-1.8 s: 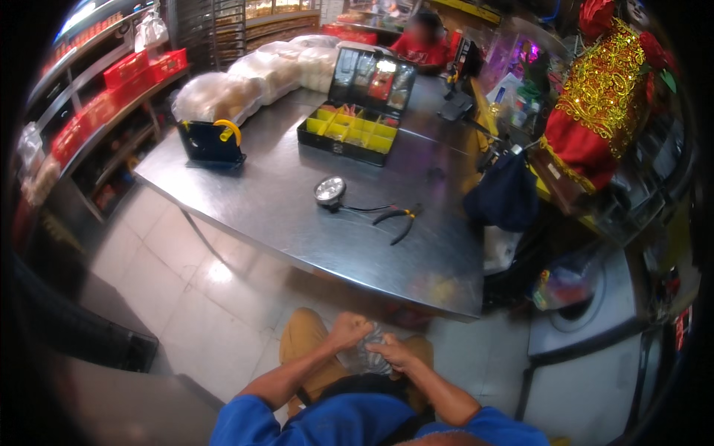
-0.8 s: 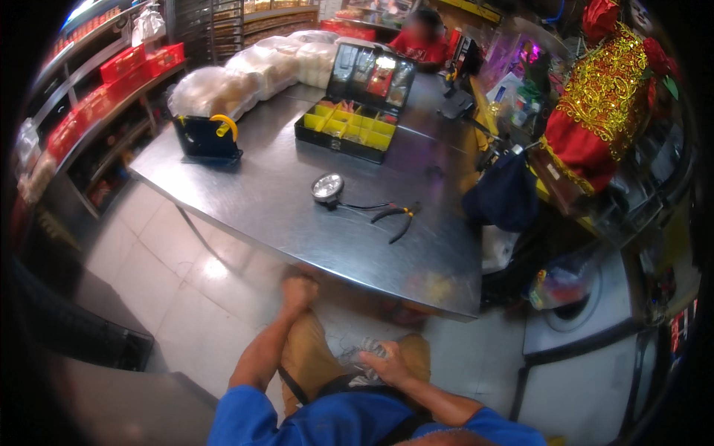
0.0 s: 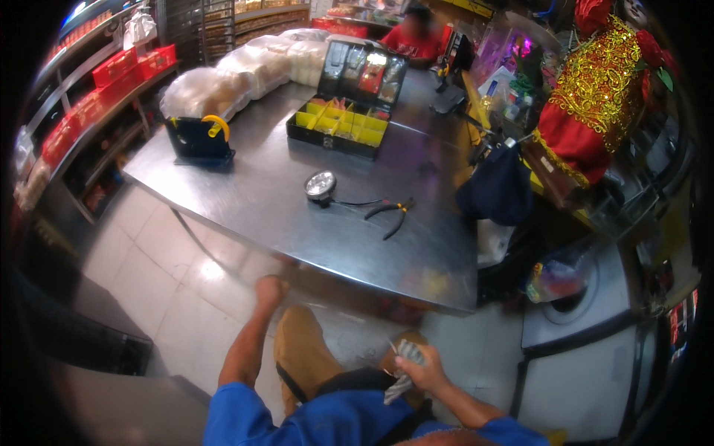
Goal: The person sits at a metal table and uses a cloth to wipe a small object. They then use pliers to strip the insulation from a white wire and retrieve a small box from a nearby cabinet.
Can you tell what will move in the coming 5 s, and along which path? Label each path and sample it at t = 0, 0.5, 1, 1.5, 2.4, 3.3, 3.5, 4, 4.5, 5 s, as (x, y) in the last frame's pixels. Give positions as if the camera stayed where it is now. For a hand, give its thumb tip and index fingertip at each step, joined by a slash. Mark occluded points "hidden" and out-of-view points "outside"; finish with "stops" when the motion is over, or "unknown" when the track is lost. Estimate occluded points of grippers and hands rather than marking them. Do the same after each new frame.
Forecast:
grey and white striped cloth: (404, 366) (433, 338) (430, 335) (371, 347) (371, 356) (359, 353) (352, 349) (356, 362) (364, 352) (395, 357)
thin white wire: (392, 346) (398, 333) hidden hidden hidden hidden hidden hidden hidden (366, 334)
left hand: (288, 283)/(282, 288) (378, 333)/(382, 341) (380, 325)/(379, 320) (365, 340)/(362, 336) (361, 320)/(350, 330) (361, 313)/(354, 322) (349, 303)/(344, 309) (338, 289)/(334, 292) (357, 322)/(356, 323) (357, 331)/(354, 330)
right hand: (398, 358)/(401, 363) (430, 326)/(432, 334) (439, 315)/(442, 302) (368, 340)/(362, 330) (360, 345)/(355, 340) (354, 337)/(349, 338) (351, 337)/(343, 337) (355, 344)/(347, 344) (359, 342)/(360, 335) (396, 332)/(389, 337)

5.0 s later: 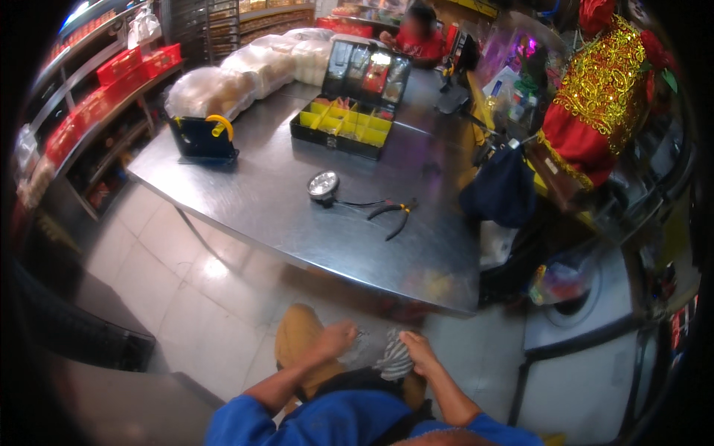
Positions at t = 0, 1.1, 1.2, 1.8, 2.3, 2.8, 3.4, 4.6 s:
grey and white striped cloth: (395, 357) (374, 358) (374, 357) (379, 357) (370, 350) (372, 342) (390, 374) (489, 362)
thin white wire: (366, 333) (353, 339) (352, 339) hidden hidden hidden (362, 340) (281, 269)
left hand: (357, 331)/(354, 330) (362, 358)/(358, 355) (362, 357)/(358, 354) (365, 347)/(359, 347) (374, 316)/(355, 330) (360, 334)/(357, 329) (359, 327)/(358, 323) (275, 274)/(274, 273)
right hand: (397, 332)/(389, 337) (365, 358)/(366, 341) (367, 356)/(366, 343) (368, 354)/(365, 347) (368, 343)/(361, 340) (375, 331)/(373, 329) (373, 362)/(365, 356) (484, 348)/(489, 340)

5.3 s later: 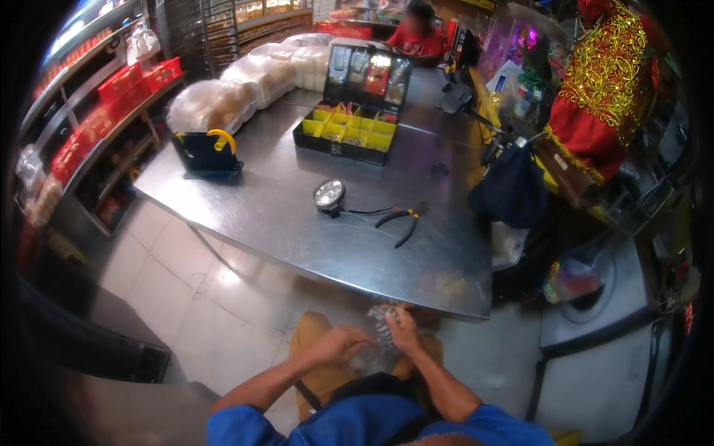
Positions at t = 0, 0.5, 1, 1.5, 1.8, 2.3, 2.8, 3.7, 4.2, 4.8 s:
grey and white striped cloth: (383, 324) (378, 372) (362, 355) (358, 355) (356, 356) (344, 379) (365, 361) (361, 362) (339, 401) (370, 355)
left hand: (366, 345)/(373, 341) (369, 363)/(370, 357) (360, 334)/(356, 329) (362, 324)/(351, 334) (349, 312)/(343, 318) (301, 287)/(297, 293) (357, 327)/(358, 341) (353, 316)/(348, 323) (312, 299)/(307, 301) (360, 338)/(361, 337)
right hand: (383, 317)/(380, 308) (375, 359)/(368, 358) (356, 351)/(357, 342) (353, 345)/(356, 344) (348, 342)/(351, 344) (341, 372)/(349, 376) (359, 347)/(361, 349) (354, 344)/(353, 350) (337, 386)/(342, 391) (363, 344)/(366, 342)

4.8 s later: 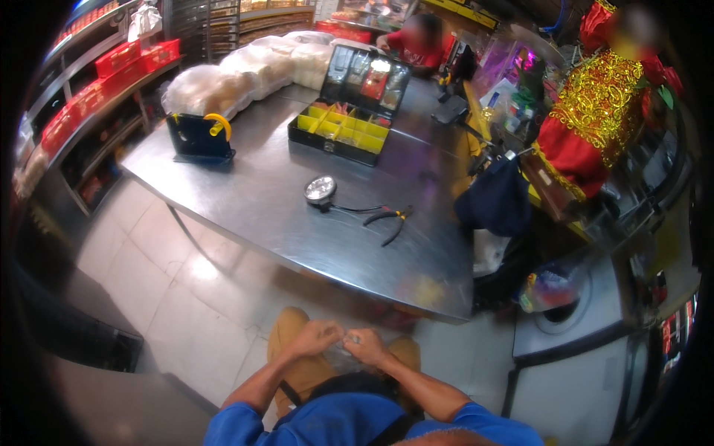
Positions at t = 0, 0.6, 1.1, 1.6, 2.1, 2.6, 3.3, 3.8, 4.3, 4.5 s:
grey and white striped cloth: (350, 352) (370, 366) (380, 362) (362, 356) (355, 358) (332, 352) (392, 348) (479, 353) (451, 360) (423, 362)
thin white wire: hidden (348, 349) (335, 329) (319, 305) (314, 303) (316, 303) (321, 308) (240, 274) hidden hidden
left hand: (342, 335)/(342, 334) (339, 342)/(337, 340) (325, 315)/(322, 316) (301, 300)/(310, 303) (296, 291)/(303, 294) (295, 293)/(300, 297) (253, 286)/(258, 289) (225, 281)/(228, 281) (301, 298)/(302, 301) (357, 340)/(355, 336)
right hand: (345, 341)/(347, 339) (358, 364)/(359, 356) (367, 353)/(367, 346) (358, 339)/(349, 329) (345, 348)/(340, 335) (346, 325)/(331, 317) (415, 325)/(408, 327) (494, 337)/(482, 334) (464, 341)/(459, 342) (421, 348)/(423, 345)

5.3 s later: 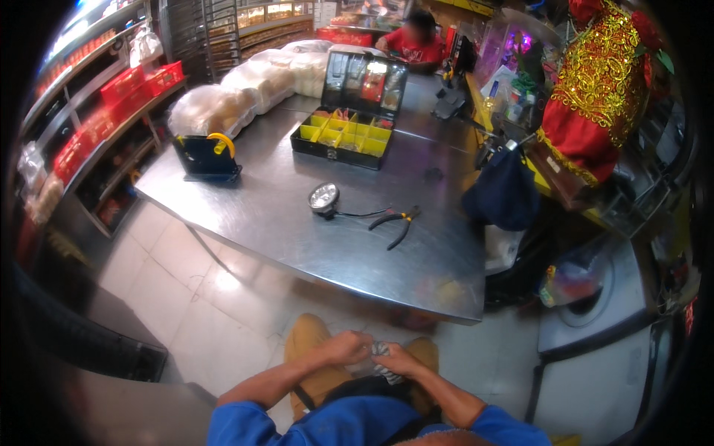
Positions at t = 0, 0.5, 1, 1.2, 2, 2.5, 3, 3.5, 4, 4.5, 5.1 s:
grey and white striped cloth: (385, 363) (372, 351) (362, 351) (358, 351) (372, 346) (359, 350) (390, 365) (366, 345) (371, 352) (378, 374) (366, 351)
left hand: (369, 350)/(366, 347) (368, 329)/(359, 335) (361, 321)/(359, 322) (346, 307)/(345, 305) (308, 301)/(308, 301) (362, 328)/(352, 342) (303, 297)/(299, 302) (364, 318)/(366, 332) (353, 314)/(352, 317) (306, 302)/(305, 302) (369, 328)/(364, 344)
right hand: (371, 358)/(369, 354) (363, 345)/(366, 339) (351, 349)/(358, 350) (349, 341)/(353, 347) (357, 346)/(367, 351) (351, 343)/(353, 346) (379, 354)/(381, 365) (356, 341)/(359, 341) (358, 345)/(362, 351) (366, 367)/(371, 377) (358, 347)/(360, 348)

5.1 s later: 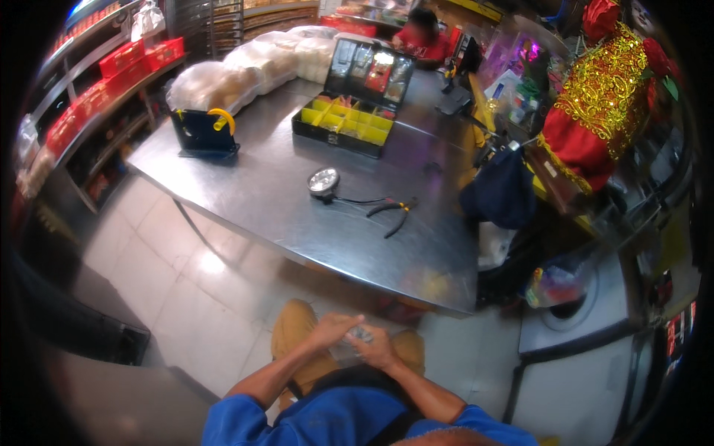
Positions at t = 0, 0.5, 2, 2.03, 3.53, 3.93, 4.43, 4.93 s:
grey and white striped cloth: (357, 339) (369, 355) (362, 352) (366, 351) (368, 349) (370, 345) (376, 357) (382, 368)
left hand: (360, 316)/(354, 332) (346, 309)/(342, 312) (299, 285)/(297, 292) (300, 280)/(300, 288) (369, 319)/(353, 323) (373, 361)/(365, 340) (366, 372)/(369, 354) (367, 378)/(375, 364)
right hand: (349, 335)/(351, 336) (355, 346)/(359, 351) (348, 352)/(357, 357) (352, 351)/(361, 357) (355, 338)/(357, 342) (393, 320)/(363, 329) (366, 334)/(365, 342) (363, 344)/(368, 350)

